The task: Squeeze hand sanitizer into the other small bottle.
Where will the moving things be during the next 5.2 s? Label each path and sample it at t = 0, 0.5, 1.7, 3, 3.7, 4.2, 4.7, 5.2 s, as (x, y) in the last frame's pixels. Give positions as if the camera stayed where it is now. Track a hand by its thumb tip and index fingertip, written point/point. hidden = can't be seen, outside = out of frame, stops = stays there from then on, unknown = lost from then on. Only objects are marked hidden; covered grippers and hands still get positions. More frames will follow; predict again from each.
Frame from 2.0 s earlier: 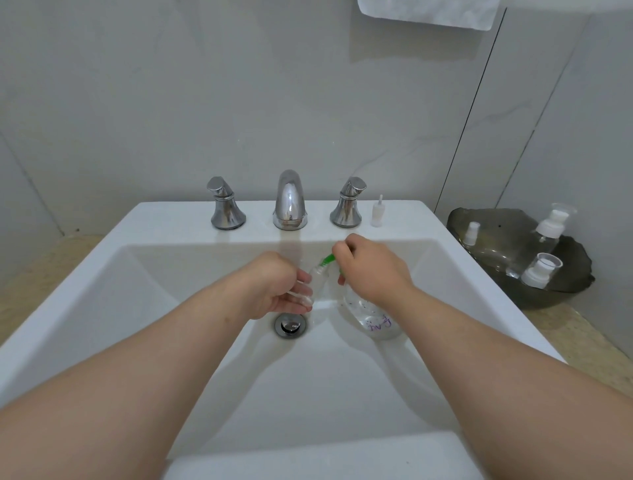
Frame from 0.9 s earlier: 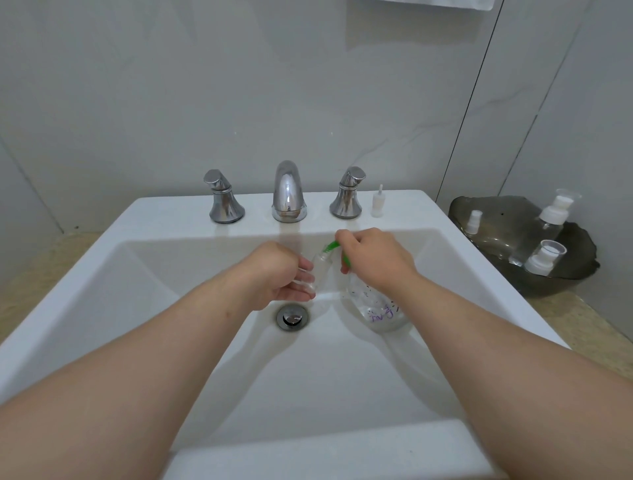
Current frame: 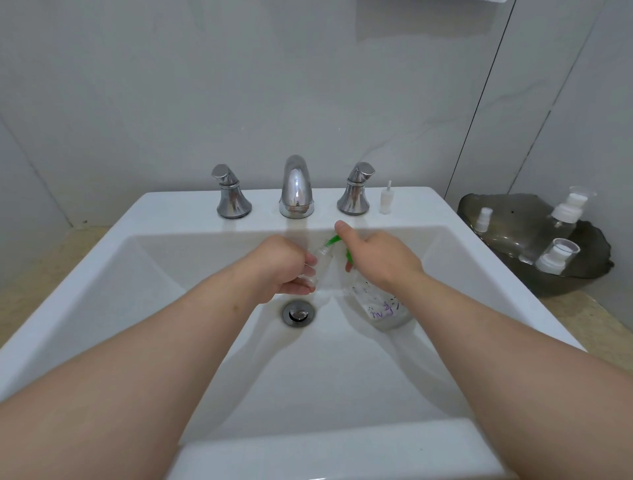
left hand: (298, 263)/(313, 266) (291, 266)/(313, 267) (290, 271)/(312, 268) (299, 275)/(311, 269) (298, 276)/(311, 271) (304, 278)/(312, 270) (297, 275)/(312, 270) (303, 274)/(312, 269)
right hand: (341, 218)/(351, 267) (344, 230)/(349, 266) (345, 230)/(351, 262) (343, 227)/(351, 258) (340, 226)/(352, 260) (347, 230)/(351, 260) stops

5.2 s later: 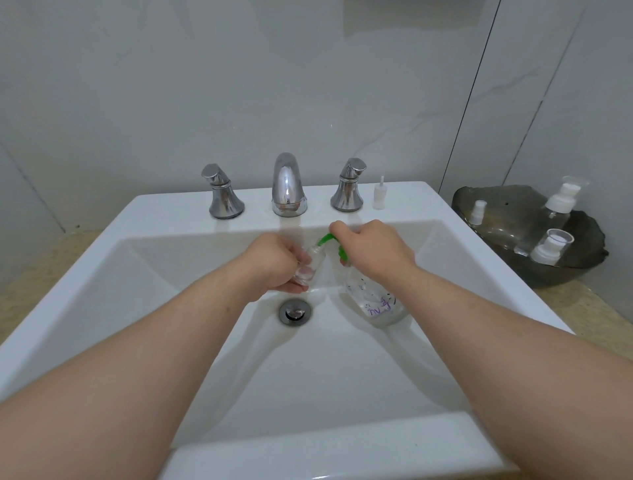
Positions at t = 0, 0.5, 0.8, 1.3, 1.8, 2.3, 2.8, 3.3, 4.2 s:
left hand: (298, 272)/(307, 267) (300, 277)/(309, 269) (293, 269)/(306, 264) (293, 272)/(307, 266) (291, 269)/(306, 265) (307, 286)/(300, 270) (310, 290)/(306, 276) (316, 285)/(309, 276) (318, 288)/(311, 279)

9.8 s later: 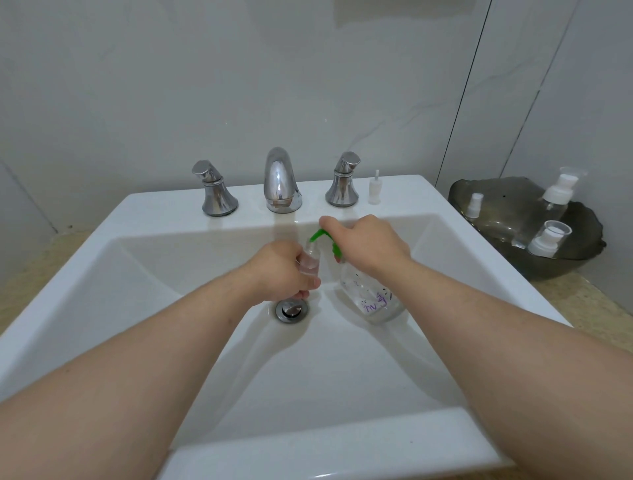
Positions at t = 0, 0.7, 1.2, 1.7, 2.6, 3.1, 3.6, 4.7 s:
right hand: (327, 218)/(341, 253) (333, 226)/(340, 254) (330, 222)/(340, 253) (333, 227)/(340, 253) (332, 226)/(340, 253) (327, 220)/(339, 254) (333, 225)/(340, 250) (340, 273)/(334, 224)

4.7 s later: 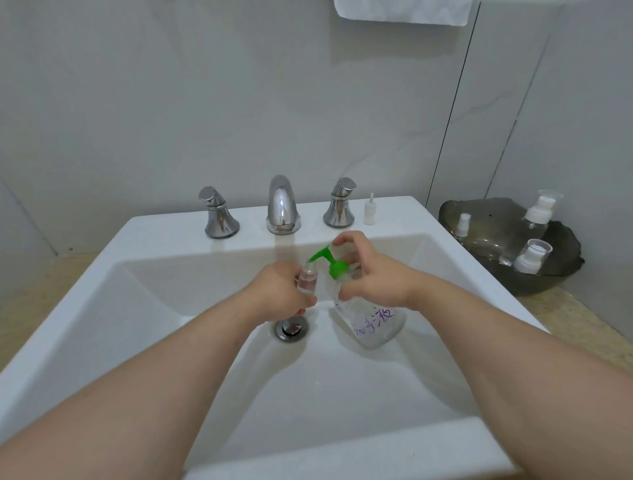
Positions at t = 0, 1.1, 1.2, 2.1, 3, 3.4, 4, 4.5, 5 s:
small clear plastic bottle: (307, 282) (301, 291) (300, 286) (299, 291) (298, 296) (295, 291) stops
clear hand sanitizer bottle with green pump: (364, 307) (352, 318) stops
left hand: (311, 298)/(307, 288) (305, 306)/(300, 299) (303, 301)/(300, 295) (306, 298)/(299, 299) (303, 308)/(301, 307) (302, 300)/(300, 297) (305, 299)/(297, 298) stops
right hand: (338, 292)/(332, 245) (318, 302)/(313, 255) (317, 299)/(309, 245) (320, 289)/(311, 256) (317, 292)/(307, 260) (318, 288)/(300, 244) (320, 291)/(302, 253) (321, 287)/(307, 257) (322, 286)/(300, 248)

